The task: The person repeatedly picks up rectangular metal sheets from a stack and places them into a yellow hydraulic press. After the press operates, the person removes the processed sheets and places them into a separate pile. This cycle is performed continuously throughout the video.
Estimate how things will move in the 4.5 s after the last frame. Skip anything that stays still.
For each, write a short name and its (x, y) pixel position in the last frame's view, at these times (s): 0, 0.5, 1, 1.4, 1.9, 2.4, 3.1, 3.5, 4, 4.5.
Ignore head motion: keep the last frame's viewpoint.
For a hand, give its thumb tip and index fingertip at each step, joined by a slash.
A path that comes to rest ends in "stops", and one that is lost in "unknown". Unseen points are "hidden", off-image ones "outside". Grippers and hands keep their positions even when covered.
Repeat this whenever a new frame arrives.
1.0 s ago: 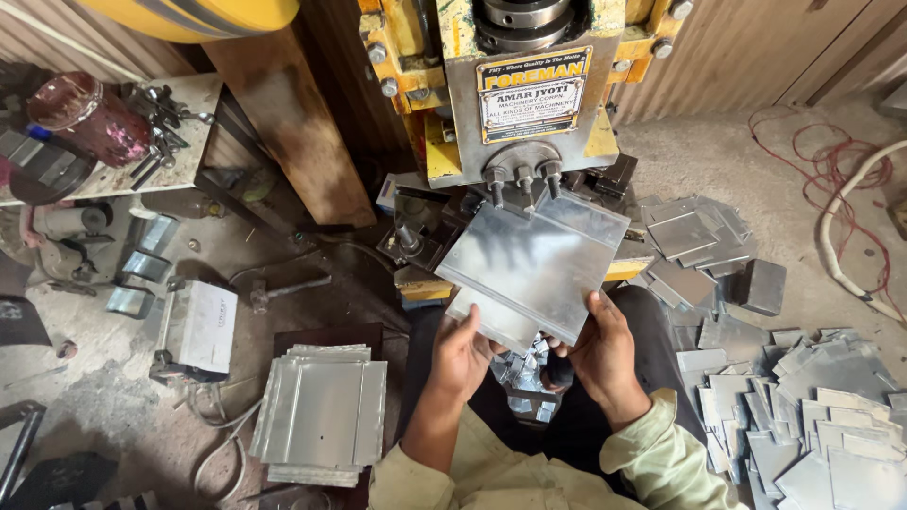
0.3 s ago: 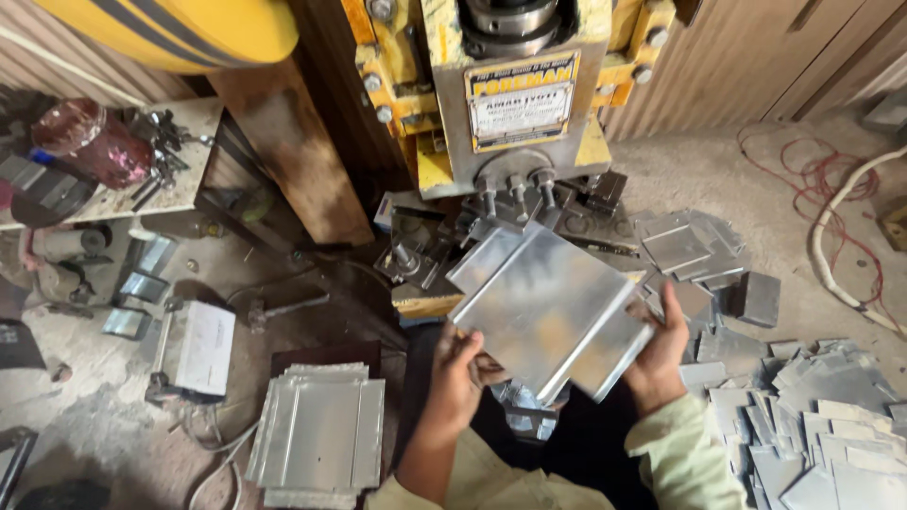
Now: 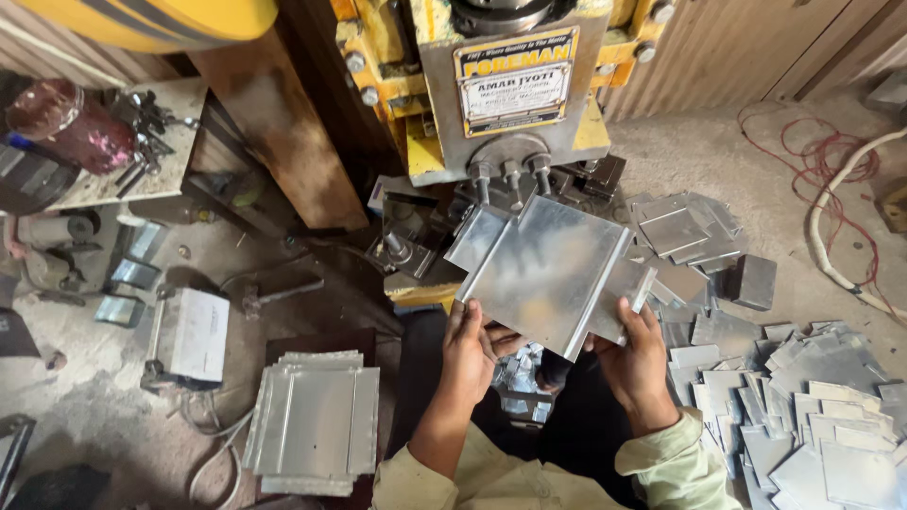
ridged silver metal sheet: (547, 275) (545, 277) (547, 273) (554, 324) (560, 393) (703, 230) (670, 265) stops
ridged silver metal sheet with small hole: (316, 419) (316, 419) (316, 419) (316, 419) (316, 419) (316, 419) (306, 420) (425, 355) (508, 301) (512, 294)
left hand: (474, 303)/(486, 297) (474, 303)/(485, 293) (476, 302)/(478, 289) (469, 345)/(473, 332) (444, 359)/(480, 352) (368, 368)/(368, 354) (335, 416)/(315, 384) (322, 397)/(308, 382) (395, 389)/(389, 364) (384, 370)/(386, 347)
right hand: (629, 301)/(610, 290) (624, 294)/(611, 284) (627, 288)/(610, 286) (677, 335)/(634, 316) (625, 374)/(618, 356) (743, 307)/(730, 296) (622, 323)/(616, 313) (534, 423)/(496, 401) (558, 329)/(555, 308) (560, 311)/(559, 292)

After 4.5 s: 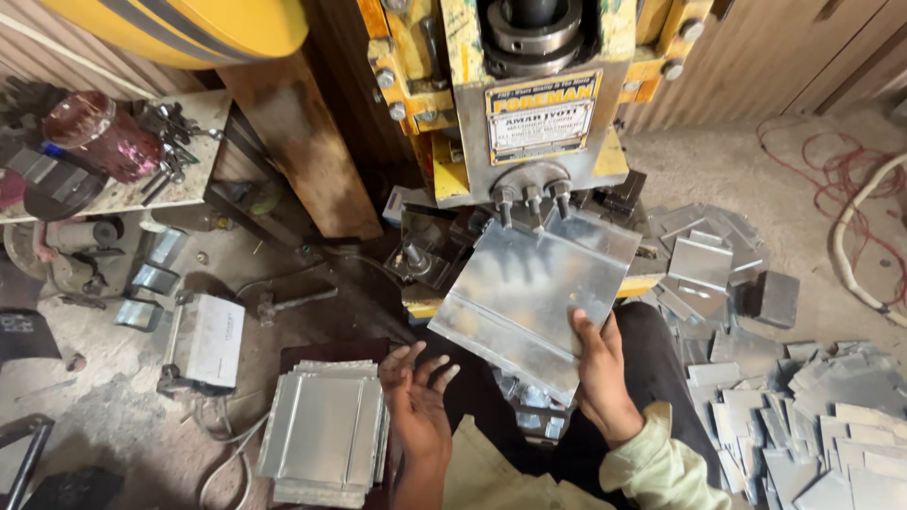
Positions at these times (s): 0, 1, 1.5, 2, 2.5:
ridged silver metal sheet with small hole: (536, 300) (570, 290) (568, 294) (555, 319) (536, 292)
left hand: (403, 372)/(405, 349) (482, 305)/(495, 299) (485, 301)/(495, 290) (451, 343)/(460, 322) (486, 349)/(484, 320)
right hand: (581, 316)/(579, 297) (629, 307)/(617, 296) (632, 309)/(621, 298) (678, 297)/(630, 308) (582, 293)/(574, 278)

